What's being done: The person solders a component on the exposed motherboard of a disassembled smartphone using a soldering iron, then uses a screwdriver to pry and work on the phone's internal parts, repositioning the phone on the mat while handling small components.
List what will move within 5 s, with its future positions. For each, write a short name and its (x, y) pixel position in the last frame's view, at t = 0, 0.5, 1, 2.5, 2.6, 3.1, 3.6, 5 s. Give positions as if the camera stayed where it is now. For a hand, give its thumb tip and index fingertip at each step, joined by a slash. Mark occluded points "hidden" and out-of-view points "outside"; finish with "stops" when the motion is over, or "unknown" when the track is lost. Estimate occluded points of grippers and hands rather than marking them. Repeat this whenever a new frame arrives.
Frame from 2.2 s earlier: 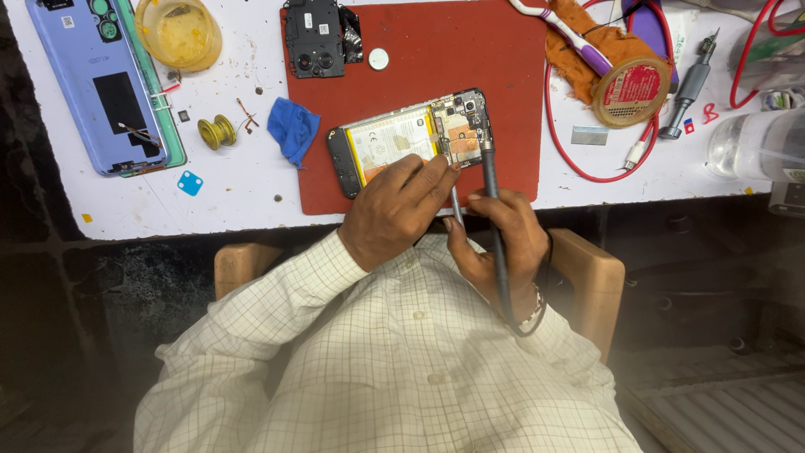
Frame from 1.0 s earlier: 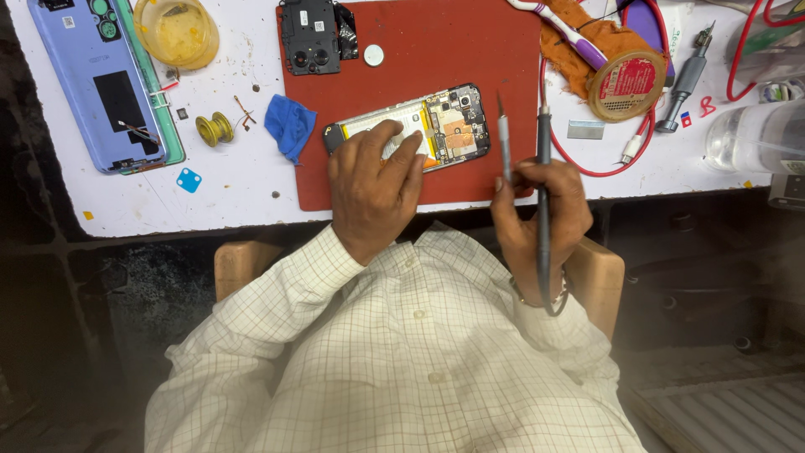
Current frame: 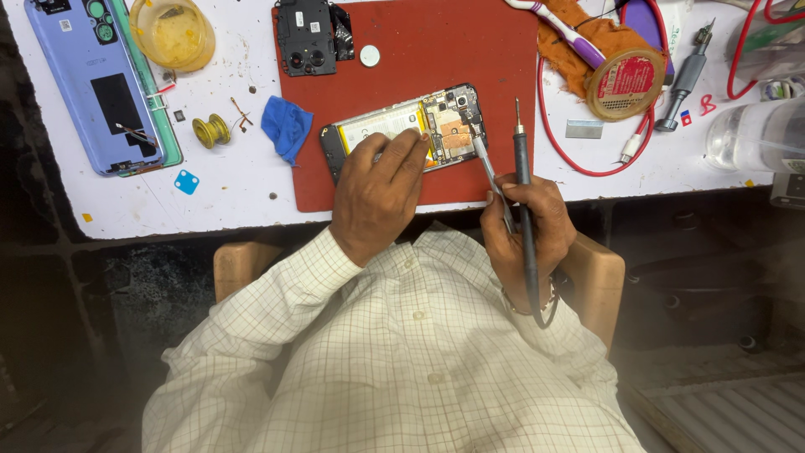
black soldering iron: (525, 195) (553, 159) (538, 170) (550, 125) (546, 124) (451, 138) stops
slim silver precision knife: (491, 176) (518, 136) (492, 149) (522, 97) (530, 103) (548, 106) stops
left hand: (420, 165)/(424, 135) (419, 162)/(424, 135) (419, 163)/(426, 135) (328, 116)/(326, 110) (345, 149)/(337, 128) (395, 173)/(384, 129) (394, 173)/(384, 132) (408, 141)/(395, 131)
right hand: (493, 193)/(511, 187) (525, 155)/(541, 150) (509, 171)/(530, 163) (531, 131)/(538, 116) (518, 131)/(524, 121) (423, 134)/(429, 127) (424, 133)/(429, 130) (434, 133)/(433, 121)

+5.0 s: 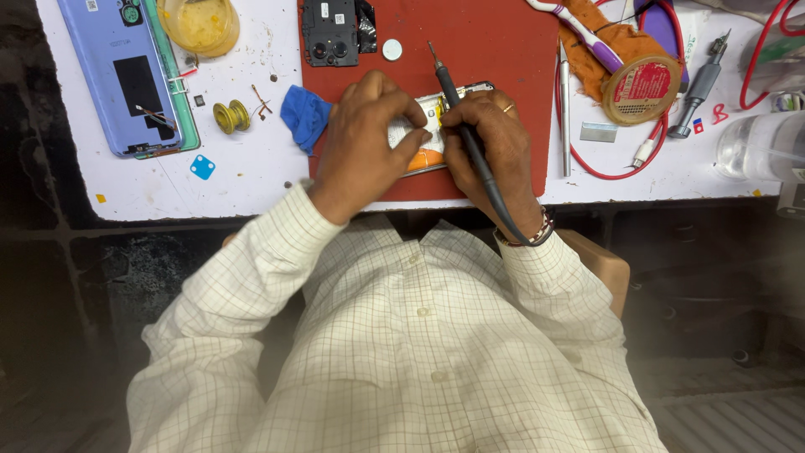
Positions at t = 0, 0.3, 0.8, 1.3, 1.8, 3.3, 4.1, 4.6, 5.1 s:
black soldering iron: (467, 132) (466, 131) (468, 128) (497, 125) (542, 137) (528, 157) (511, 211) (489, 216) (485, 214)
left hand: (425, 135)/(414, 126) (425, 123)/(410, 115) (429, 124)/(413, 114) (438, 129)/(412, 118) (434, 130)/(410, 122) (433, 129)/(415, 119) (438, 129)/(414, 117) stops
right hand: (453, 129)/(454, 115) (457, 130)/(452, 119) (458, 125)/(454, 117) (475, 122)/(485, 111) (508, 135)/(533, 125) (501, 148)/(518, 147) (493, 188)/(507, 183) (470, 192)/(484, 184) (468, 189)/(481, 183)

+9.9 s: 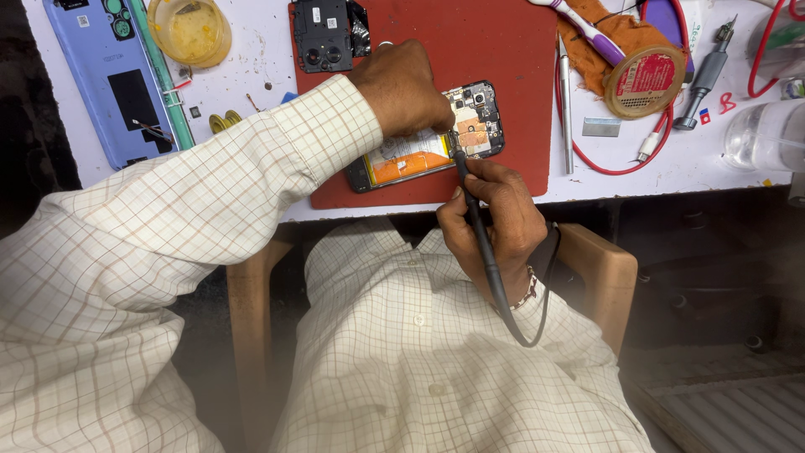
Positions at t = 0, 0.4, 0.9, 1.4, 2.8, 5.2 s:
black soldering iron: (478, 221) (478, 221) (523, 230) (542, 229) (555, 235) hidden
left hand: (439, 128)/(415, 112) (440, 129)/(413, 109) (441, 128)/(415, 109) (437, 131)/(410, 111) (418, 130)/(402, 122) (544, 297)/(539, 276)
right hand: (462, 189)/(474, 181) (463, 188)/(473, 180) (501, 191)/(518, 186) (521, 195)/(541, 195) (536, 201)/(553, 201) outside

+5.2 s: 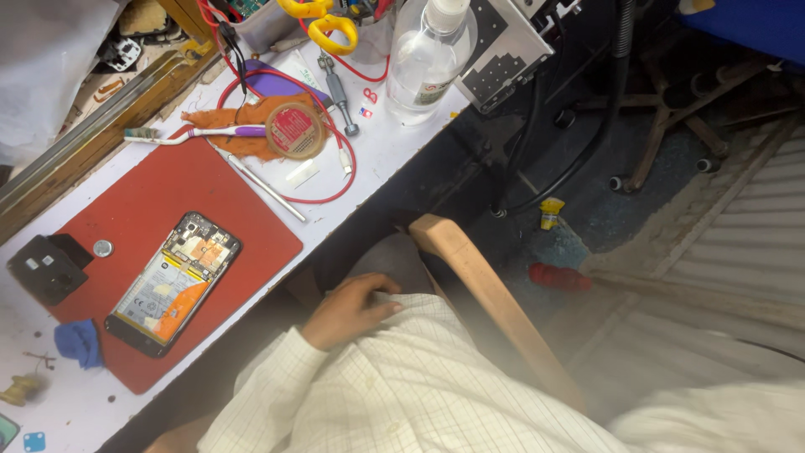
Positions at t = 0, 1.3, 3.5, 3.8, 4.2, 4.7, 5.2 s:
opened smartphone with exposed battery: (174, 284) (174, 284) (174, 284) (174, 284) (174, 284) (197, 282) (213, 252)
left hand: (400, 309)/(394, 292) (350, 319)/(344, 311) unknown

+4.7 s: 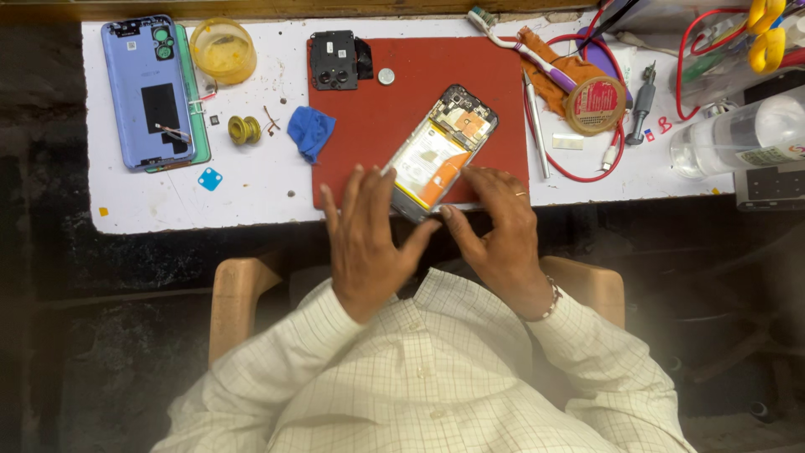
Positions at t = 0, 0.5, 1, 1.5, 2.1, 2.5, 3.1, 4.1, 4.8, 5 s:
opened smartphone with exposed battery: (438, 152) (456, 141) (431, 149) (433, 148) stops
black motherboard cover with camera lenses: (336, 60) (336, 60) (336, 60) (335, 61) (373, 103) (395, 152) stops
left hand: (433, 225)/(389, 172) (488, 286)/(478, 246) (476, 293)/(478, 259) (348, 101)/(332, 23) (376, 151)/(359, 79) (401, 197)/(398, 129) (395, 195)/(396, 136) (398, 187)/(400, 150) stops
right hand: (446, 210)/(467, 170) (443, 194)/(493, 103) (462, 182)/(424, 93) (480, 165)/(494, 113) (490, 166)/(505, 135) (489, 166)/(504, 134) (485, 166)/(500, 138) (484, 168)/(497, 143) (476, 172)/(480, 153) (442, 186)/(442, 151)

